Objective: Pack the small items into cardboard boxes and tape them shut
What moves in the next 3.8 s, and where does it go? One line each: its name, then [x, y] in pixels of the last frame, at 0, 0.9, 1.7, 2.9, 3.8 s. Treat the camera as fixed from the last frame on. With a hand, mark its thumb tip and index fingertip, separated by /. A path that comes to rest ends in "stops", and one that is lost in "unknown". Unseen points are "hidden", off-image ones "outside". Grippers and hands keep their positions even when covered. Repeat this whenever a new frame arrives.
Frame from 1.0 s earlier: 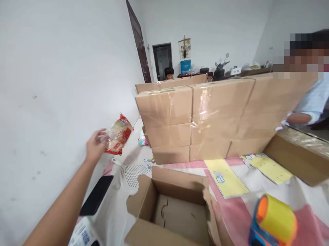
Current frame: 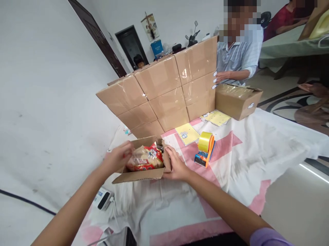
small cardboard box with taped flaps: [144, 163] [147, 162] [151, 161] stops
orange and blue tape dispenser with yellow roll: [205, 149] [205, 149] [205, 149] [190, 154] [202, 153]
right hand: [161, 178]/[164, 148] [164, 170]/[162, 151] [167, 155]/[163, 137] [196, 147]/[190, 151] [213, 134]/[210, 142]

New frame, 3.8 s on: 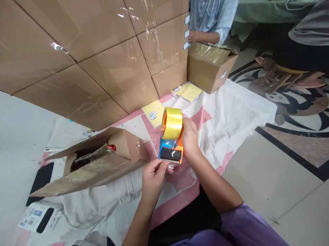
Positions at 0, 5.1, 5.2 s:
orange and blue tape dispenser with yellow roll: [172, 135] [184, 125] [184, 125]
strip of clear tape: hidden [126, 193] [118, 210]
left hand: [167, 160]/[171, 167] [135, 190]/[124, 176] [128, 201]/[118, 186]

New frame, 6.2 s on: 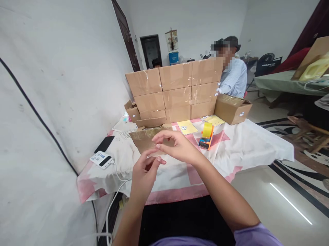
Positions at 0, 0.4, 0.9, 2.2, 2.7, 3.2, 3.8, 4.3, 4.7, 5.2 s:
small cardboard box with taped flaps: [149, 135] [149, 135] [157, 137] [155, 138] [155, 135] [154, 133] [152, 128] stops
strip of clear tape: [154, 150] [159, 138] [157, 125] [157, 132] [158, 128] stops
bunch of blue-edged labels: [184, 128] [184, 128] [184, 128] [184, 128] [184, 128] [183, 127] [178, 121] [182, 122] [184, 124] [185, 124]
small white label sticker: hidden hidden hidden hidden hidden hidden [176, 120] [170, 118] [165, 117] [170, 124]
left hand: [161, 156]/[157, 152] [160, 158]/[159, 159] [152, 127]/[152, 118] [154, 140]/[155, 137] [160, 139]/[161, 128] [159, 139]/[159, 128] [175, 121]/[176, 119] [169, 115]/[169, 118] [162, 116]/[163, 118] [163, 124]/[168, 125]
right hand: [158, 146]/[153, 142] [163, 129]/[159, 125] [160, 122]/[160, 115] [171, 128]/[170, 124] [189, 123]/[187, 123] [185, 128]/[184, 128] [178, 121]/[178, 122] [183, 122]/[182, 122] [176, 121]/[178, 120] [170, 123]/[173, 125]

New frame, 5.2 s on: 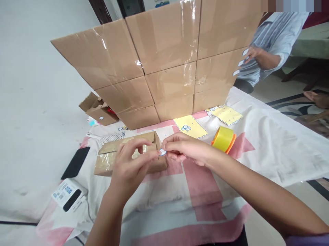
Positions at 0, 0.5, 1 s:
left hand: [149, 153]/[159, 155] [138, 144]/[139, 137] [140, 145]/[139, 138]
right hand: [163, 151]/[168, 157] [167, 149]/[163, 153] [163, 156]/[158, 155]

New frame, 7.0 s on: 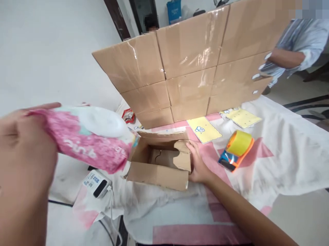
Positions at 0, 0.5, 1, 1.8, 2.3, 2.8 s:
pink and white wet wipes pack: [124, 129] [157, 145] [159, 155] [166, 153] stops
small cardboard box with notched flaps: [160, 161] [163, 158] [162, 161] [164, 164] [169, 165] [172, 178]
right hand: [178, 175]/[185, 143] [179, 175]/[188, 143] [179, 178]/[185, 144] [201, 170]/[198, 137] [199, 164]/[198, 142] [204, 170]/[197, 157]

